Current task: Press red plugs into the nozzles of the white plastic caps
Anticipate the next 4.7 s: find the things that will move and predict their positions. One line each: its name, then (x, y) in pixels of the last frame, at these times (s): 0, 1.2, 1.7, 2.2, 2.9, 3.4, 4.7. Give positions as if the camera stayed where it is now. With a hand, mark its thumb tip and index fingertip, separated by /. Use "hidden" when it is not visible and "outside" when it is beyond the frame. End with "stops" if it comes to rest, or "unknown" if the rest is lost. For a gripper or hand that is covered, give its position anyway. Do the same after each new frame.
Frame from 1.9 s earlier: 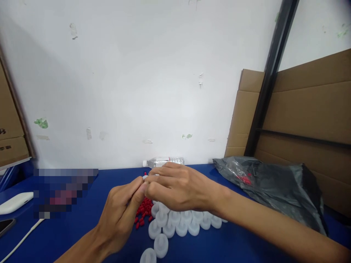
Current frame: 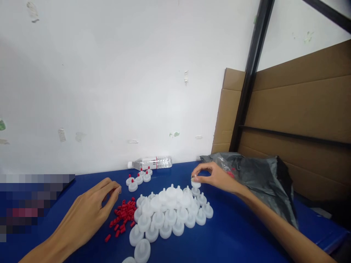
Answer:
white plastic nozzle cap: (196, 183) (194, 191) stops
white plastic nozzle cap: (133, 187) (133, 187) (133, 187) (133, 187) (133, 187) (133, 187) (160, 180)
small red plug: (133, 180) (133, 180) (133, 180) (133, 180) (133, 180) (133, 180) (143, 179)
left hand: (120, 190)/(120, 194) (124, 194)/(122, 201) (125, 195)/(122, 203) (126, 196)/(124, 203) (126, 196)/(125, 204) (128, 203)/(135, 200) (150, 182)/(152, 183)
right hand: (193, 179)/(194, 179) (193, 186)/(192, 184) (194, 187)/(193, 185) (195, 188)/(193, 184) (193, 173)/(192, 184) (194, 169)/(193, 182) (151, 195)/(145, 176)

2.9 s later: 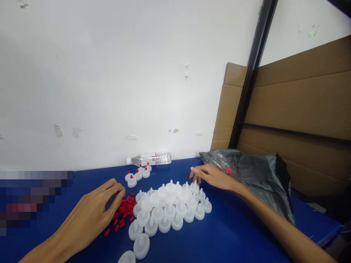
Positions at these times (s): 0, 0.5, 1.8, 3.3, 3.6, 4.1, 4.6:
white plastic nozzle cap: (132, 183) (132, 183) (159, 177) (202, 198) stops
small red plug: (132, 176) (132, 176) (142, 175) hidden hidden hidden hidden
left hand: (125, 192)/(123, 200) (127, 199)/(134, 196) (148, 178)/(151, 179) (124, 185)/(118, 197) stops
right hand: (192, 169)/(191, 180) (193, 165)/(192, 178) (149, 191)/(143, 172) (197, 199)/(198, 196) (197, 200)/(198, 198) (197, 200)/(197, 198) (199, 202)/(199, 200)

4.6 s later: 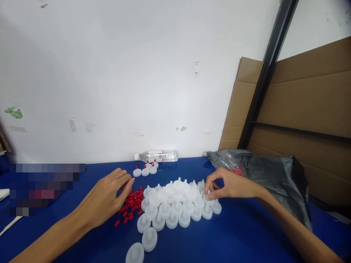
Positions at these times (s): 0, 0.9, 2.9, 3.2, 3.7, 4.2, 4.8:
white plastic nozzle cap: (137, 172) (137, 172) (206, 153) (206, 164) (205, 187) (204, 189) (203, 190)
left hand: (134, 180)/(128, 193) (138, 187)/(141, 189) (133, 156)/(121, 176) (119, 165)/(115, 176) (127, 174)/(124, 183) (128, 176)/(125, 185) (129, 177)/(125, 187)
right hand: (208, 201)/(207, 199) (208, 168)/(225, 186) (198, 160)/(196, 153) (202, 166)/(201, 165) (203, 186)/(204, 184) (201, 187)/(201, 186) (202, 190)/(203, 188)

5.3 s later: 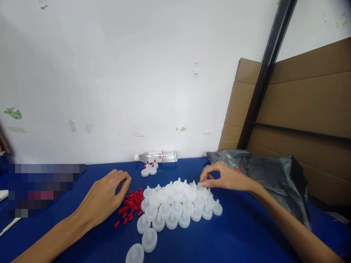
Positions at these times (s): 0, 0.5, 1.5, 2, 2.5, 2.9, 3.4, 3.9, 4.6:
white plastic nozzle cap: (152, 171) (152, 171) (164, 155) (151, 188) (146, 200) (199, 156) (202, 182) (201, 186) (203, 186)
small red plug: (152, 165) (152, 165) (146, 179) (140, 189) hidden hidden hidden hidden hidden
left hand: (131, 179)/(129, 187) (137, 187)/(140, 186) (136, 187)/(139, 192) (137, 190)/(142, 187) (132, 196)/(134, 208) (117, 172)/(108, 190) (126, 184)/(118, 200) (128, 185)/(120, 201) (129, 187)/(121, 203)
right hand: (202, 185)/(202, 186) (196, 162)/(193, 169) (158, 155)/(159, 155) (153, 199)/(145, 199) (147, 210)/(138, 198) (198, 155)/(192, 156) (201, 182)/(198, 176) (200, 185)/(199, 181) (200, 184)/(198, 181)

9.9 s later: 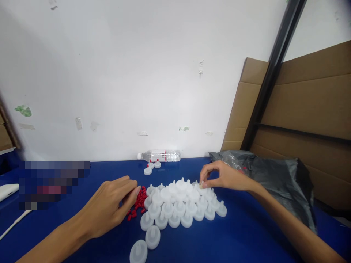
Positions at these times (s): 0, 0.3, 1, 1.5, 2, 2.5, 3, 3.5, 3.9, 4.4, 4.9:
right hand: (202, 188)/(203, 185) (202, 181)/(201, 182) (201, 175)/(195, 182) (202, 174)/(195, 181) (201, 177)/(193, 182) (201, 181)/(193, 184) (212, 212)/(190, 179) (209, 219)/(185, 177) (208, 217)/(184, 177) (207, 215)/(184, 176) (214, 222)/(187, 173)

